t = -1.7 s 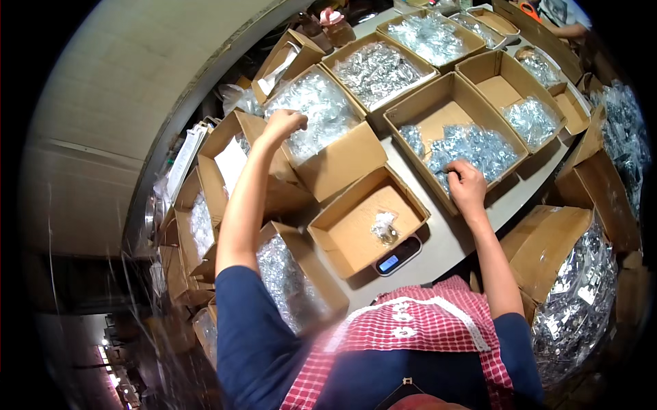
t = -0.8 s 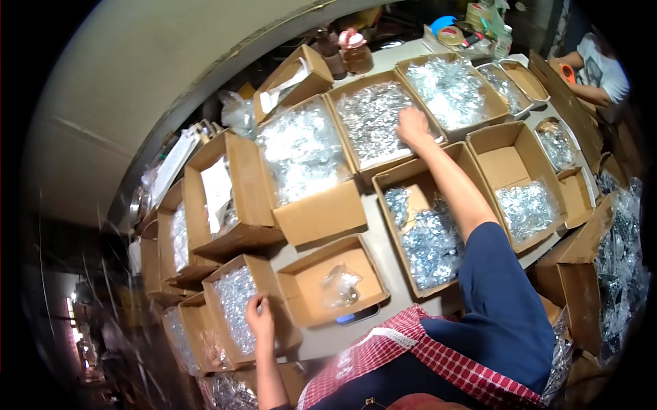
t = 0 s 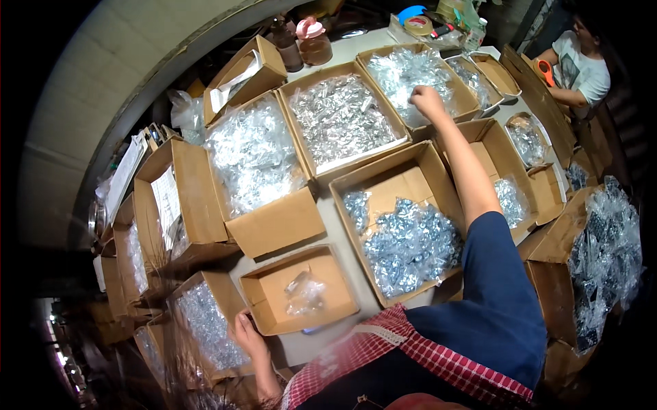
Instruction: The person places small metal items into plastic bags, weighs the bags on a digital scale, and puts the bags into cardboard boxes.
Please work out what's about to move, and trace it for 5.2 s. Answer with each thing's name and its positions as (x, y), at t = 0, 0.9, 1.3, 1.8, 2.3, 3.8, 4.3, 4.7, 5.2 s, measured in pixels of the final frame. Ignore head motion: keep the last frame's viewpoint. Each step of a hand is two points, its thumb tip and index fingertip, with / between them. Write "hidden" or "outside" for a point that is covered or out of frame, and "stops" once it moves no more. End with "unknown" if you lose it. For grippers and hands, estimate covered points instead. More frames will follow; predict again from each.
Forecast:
bags of wooden dowels and screws: hidden hidden hidden hidden hidden (195, 332) (160, 354) (163, 379) (153, 372)
small bag of silver pins: (415, 99) (308, 283) (308, 283) (308, 283) hidden hidden hidden hidden hidden
small bag of screws: hidden hidden (479, 206) (426, 206) (309, 284) hidden hidden hidden hidden
small bag of bluish metal parts: (356, 208) (356, 208) (356, 208) (356, 208) (353, 189) (282, 274) stops
left hand: (241, 317)/(246, 313) (239, 322)/(228, 318) (239, 318)/(226, 313) (230, 320)/(212, 321) (239, 320)/(230, 317) (194, 317)/(189, 317) (150, 343)/(152, 342) (155, 364)/(152, 363) (139, 356)/(142, 355)
right hand: (409, 100)/(413, 99) (452, 159)/(453, 145) (473, 195)/(476, 195) (411, 160)/(414, 168) (357, 171)/(355, 177) (442, 217)/(444, 209) (449, 211)/(462, 200) (449, 213)/(465, 199) (443, 224)/(448, 211)

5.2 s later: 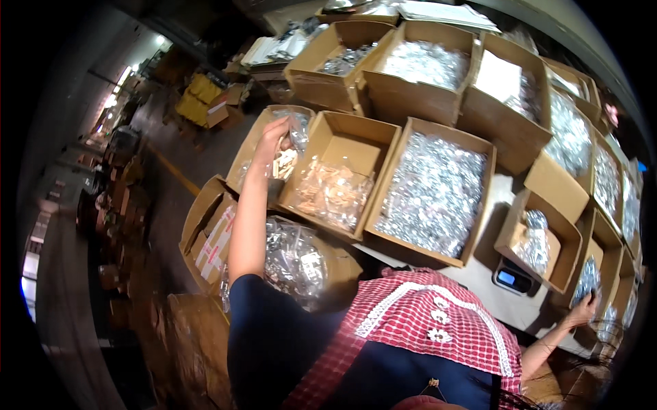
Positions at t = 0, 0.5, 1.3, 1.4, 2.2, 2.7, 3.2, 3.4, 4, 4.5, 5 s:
large bag of metal plates: hidden hidden hidden hidden hidden hidden hidden hidden (219, 357) (221, 363) (202, 362)
bags of wooden dowels and screws: (286, 152) (522, 191) (550, 237) (550, 237) hidden hidden hidden hidden hidden hidden hidden
left hand: (290, 120)/(297, 124) (533, 171)/(533, 182) (291, 296)/(292, 286) (280, 308)/(280, 299) (189, 327)/(188, 322) (224, 350)/(219, 347) (225, 359)/(225, 355) (217, 360)/(218, 356) (213, 362)/(210, 358) (213, 365)/(213, 365) (186, 357)/(187, 353)
right hand: (591, 294)/(596, 290) (585, 287)/(588, 280) (579, 281)/(580, 273) (581, 284)/(583, 275) (489, 293)/(491, 285) (454, 286)/(455, 281) (444, 284)/(445, 280) (442, 285)/(443, 282) (445, 293)/(447, 291) (445, 296)/(446, 294) (456, 309)/(458, 311)

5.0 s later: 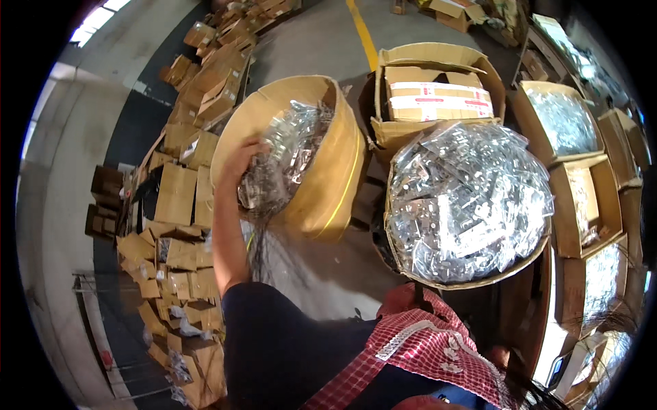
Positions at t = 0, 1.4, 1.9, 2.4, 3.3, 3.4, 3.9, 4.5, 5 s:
shallow cardboard tray: (579, 367) (579, 367) (579, 367) (579, 367) (579, 367) (580, 362) (577, 388) hidden hidden
large bag of metal plates: (269, 169) (577, 340) (585, 370) (581, 370) (581, 370) (581, 370) (574, 389) hidden hidden
left hand: (265, 148)/(269, 145) (612, 341)/(609, 337) (612, 336)/(611, 336) (597, 307)/(609, 299) (594, 338)/(606, 323) (586, 335)/(593, 315) (600, 364)/(609, 347) (605, 292)/(609, 271) (589, 285)/(596, 272)
right hand: (497, 346)/(495, 348) (589, 383)/(594, 371) (582, 394)/(589, 383) outside (573, 397)/(571, 396) (573, 388)/(569, 388) outside/(560, 403) unknown

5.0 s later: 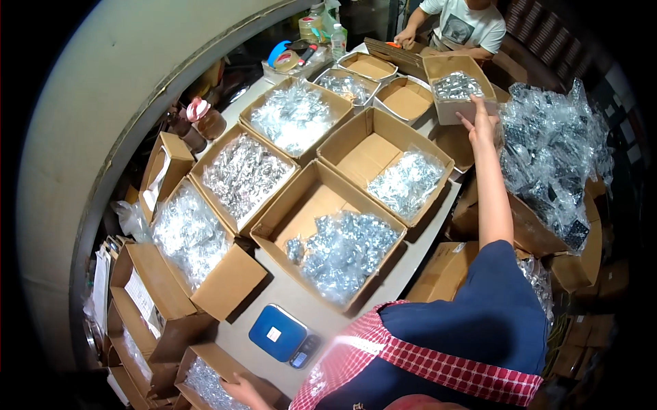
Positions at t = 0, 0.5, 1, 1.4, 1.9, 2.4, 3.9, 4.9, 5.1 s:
shallow cardboard tray: (459, 88) (437, 88) (420, 82) (416, 82) (426, 53) (307, 178) (268, 331) stops
large bag of metal plates: (457, 87) (424, 93) (406, 101) (404, 102) (404, 102) hidden hidden hidden hidden
small bags of metal and white fittings: hidden hidden hidden hidden hidden hidden hidden (140, 324) (130, 334)
left hand: (233, 375)/(219, 376) (236, 380)/(220, 381) (236, 382)/(223, 383) (235, 382)/(220, 382) (235, 382)/(221, 383) (234, 373)/(222, 374) (139, 371)/(139, 371) (145, 330)/(139, 323) (123, 331)/(125, 328)
right hand: (470, 95)/(490, 106) (439, 78)/(462, 62) (421, 88)/(422, 57) (425, 93)/(419, 64) (435, 69)/(433, 40) (374, 121)/(366, 105) (359, 241)/(351, 230) (353, 251)/(343, 238) (350, 252)/(340, 240)

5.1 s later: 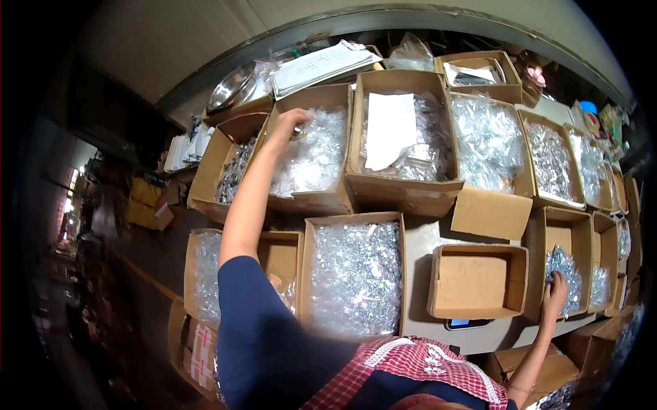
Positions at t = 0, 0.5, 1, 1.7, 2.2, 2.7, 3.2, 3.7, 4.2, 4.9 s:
small bags of metal and white fittings: (302, 127) (423, 141) (459, 164) (511, 260) (484, 294) stops
small clear bag of hardware: hidden hidden hidden hidden (508, 167) (511, 172) (493, 292) (493, 292) hidden hidden
small bag of silver fittings: hidden hidden hidden hidden hidden hidden (533, 169) (548, 184) (493, 286) hidden
small bag of silver pins: hidden hidden hidden hidden hidden hidden hidden hidden (586, 184) (564, 249)
left hand: (305, 116)/(308, 117) (421, 153)/(423, 146) (448, 156)/(452, 155) (504, 241)/(508, 251) (503, 172)/(488, 160) (493, 150)/(494, 152) (543, 176)/(532, 167) (555, 174)/(554, 175) (496, 279)/(500, 276) (559, 237)/(553, 233)
right hand: (551, 287)/(555, 274) (551, 285)/(558, 273) (548, 284)/(552, 276) (549, 283)/(550, 275) (553, 283)/(553, 277) (553, 284)/(553, 279) (543, 287)/(543, 281) (549, 287)/(549, 278) (580, 187)/(580, 177) (594, 244)/(596, 228)

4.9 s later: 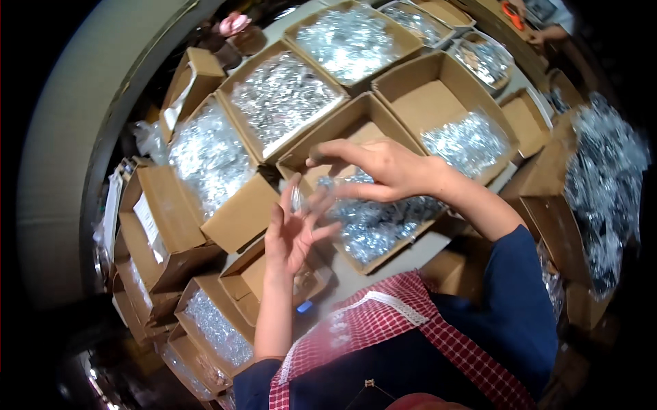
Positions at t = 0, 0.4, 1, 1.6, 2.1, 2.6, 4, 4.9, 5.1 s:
bags of wooden dowels and screws: hidden hidden hidden hidden hidden hidden (187, 390) (207, 401) (210, 406)
small bag of silver pins: (301, 202) (293, 262) (281, 292) hidden hidden hidden hidden hidden hidden
small bag of screws: hidden (450, 141) (327, 254) (275, 283) hidden hidden hidden hidden hidden
small bag of bluish metal parts: (326, 187) (326, 187) (326, 187) (329, 181) (276, 262) (276, 262) hidden hidden hidden
left hand: (276, 203)/(298, 182) (287, 241)/(293, 239) (309, 240)/(330, 223) (256, 288)/(247, 266) (218, 308)/(204, 303) (216, 298)/(213, 294) (179, 387)/(181, 384) (189, 396)/(190, 392) (188, 397)/(192, 396)
right hand: (346, 152)/(333, 129) (450, 141)/(451, 133) (374, 158)/(367, 149) (332, 180)/(323, 172) (283, 227)/(276, 219) (372, 191)/(367, 184) (404, 149)/(407, 134) (369, 188)/(364, 176) (363, 200)/(357, 189)

